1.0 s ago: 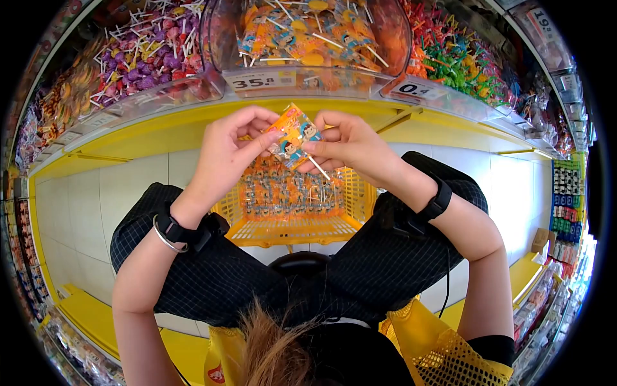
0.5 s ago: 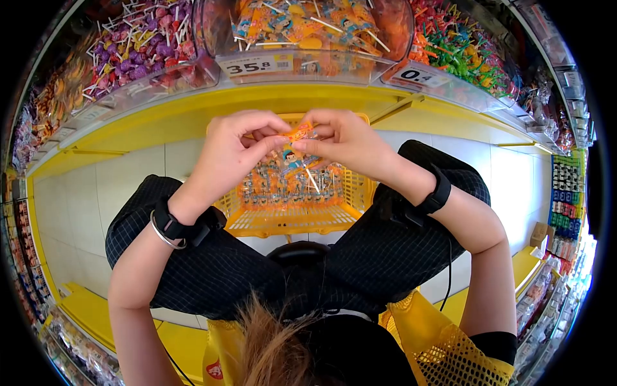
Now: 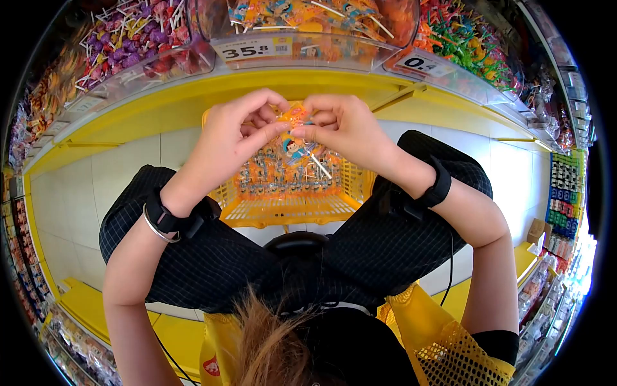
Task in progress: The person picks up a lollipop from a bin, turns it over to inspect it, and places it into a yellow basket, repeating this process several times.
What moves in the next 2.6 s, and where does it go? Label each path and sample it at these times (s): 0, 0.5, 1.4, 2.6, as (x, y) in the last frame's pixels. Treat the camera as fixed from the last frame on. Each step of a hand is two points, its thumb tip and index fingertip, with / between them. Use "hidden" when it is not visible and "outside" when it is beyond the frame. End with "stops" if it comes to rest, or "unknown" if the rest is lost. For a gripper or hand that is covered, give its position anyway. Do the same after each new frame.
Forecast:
orange lollipop in cartoon wrapper: (294, 137) (284, 147) hidden hidden
left hand: (282, 122)/(282, 110) (274, 131)/(268, 128) (230, 177)/(231, 168) (239, 177)/(239, 168)
right hand: (294, 130)/(306, 128) (291, 143)/(293, 137) (315, 165)/(316, 160) (308, 166)/(311, 166)

